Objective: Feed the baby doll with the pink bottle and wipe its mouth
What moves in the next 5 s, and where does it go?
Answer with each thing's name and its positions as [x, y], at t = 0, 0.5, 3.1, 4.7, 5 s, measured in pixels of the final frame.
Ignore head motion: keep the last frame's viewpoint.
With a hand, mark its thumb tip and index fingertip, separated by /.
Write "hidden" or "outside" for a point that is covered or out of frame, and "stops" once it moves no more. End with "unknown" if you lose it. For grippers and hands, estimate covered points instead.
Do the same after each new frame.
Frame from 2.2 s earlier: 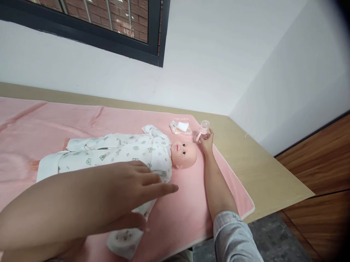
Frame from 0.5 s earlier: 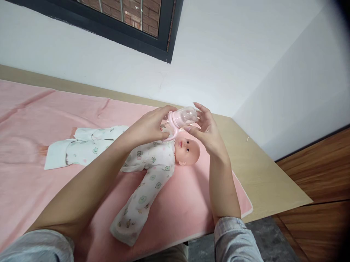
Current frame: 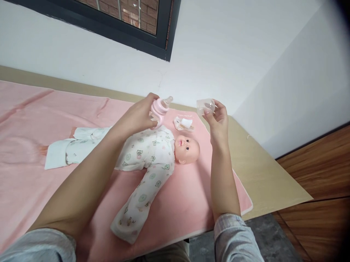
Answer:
pink baby bottle: [157, 111] [120, 105] [109, 116] stops
clear bottle cap: [206, 107] [202, 134] hidden [203, 136] [203, 136]
left hand: [155, 122]/[160, 102] [129, 109]/[121, 98] [187, 126]/[185, 124] [194, 126]/[192, 137] [195, 130]/[192, 141]
right hand: [206, 110]/[211, 100] [200, 135]/[205, 129] [193, 130]/[189, 130] [157, 129]/[164, 126] unknown

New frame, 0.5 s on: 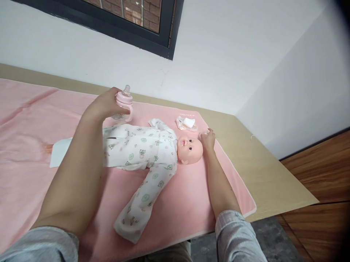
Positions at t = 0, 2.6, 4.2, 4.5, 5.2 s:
pink baby bottle: [124, 104] [113, 115] stops
left hand: [133, 109]/[125, 98] [190, 126]/[189, 124] [198, 125]/[195, 137] [198, 130]/[195, 141] [192, 107]/[195, 116]
right hand: [203, 135]/[208, 129] [196, 129]/[192, 130] [159, 128]/[167, 126] unknown

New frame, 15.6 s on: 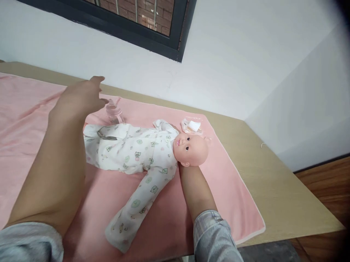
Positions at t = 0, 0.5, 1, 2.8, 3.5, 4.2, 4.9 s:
baby doll in white pajamas: hidden [141, 150] [144, 151] stops
white wipe: [195, 126] [195, 126] [195, 126] [195, 126] [195, 125] [186, 146] [183, 135]
left hand: [117, 97]/[97, 77] [186, 127]/[188, 127] [198, 136]/[193, 143] [199, 142]/[195, 146] [190, 123]/[192, 115] [181, 142]/[188, 128] [185, 139]/[186, 135]

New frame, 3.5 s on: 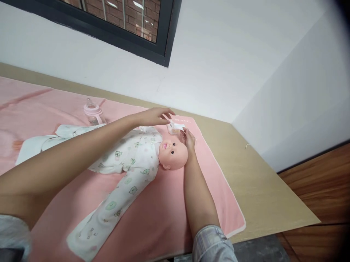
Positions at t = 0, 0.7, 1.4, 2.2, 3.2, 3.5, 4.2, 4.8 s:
white wipe: [179, 127] [160, 144] [154, 131] [153, 145] [159, 145] [158, 142] [164, 139] [165, 139]
left hand: [170, 123]/[174, 116] [156, 140]/[166, 127] [154, 135]/[157, 132] [157, 145]/[151, 144] [158, 146]/[161, 147] [158, 144]/[159, 146] [161, 141]/[165, 141] [164, 142]/[167, 143]
right hand: [187, 128]/[183, 129] [162, 141]/[165, 136] [155, 123]/[158, 112] [182, 127]/[183, 122] [174, 138]/[175, 135] stops

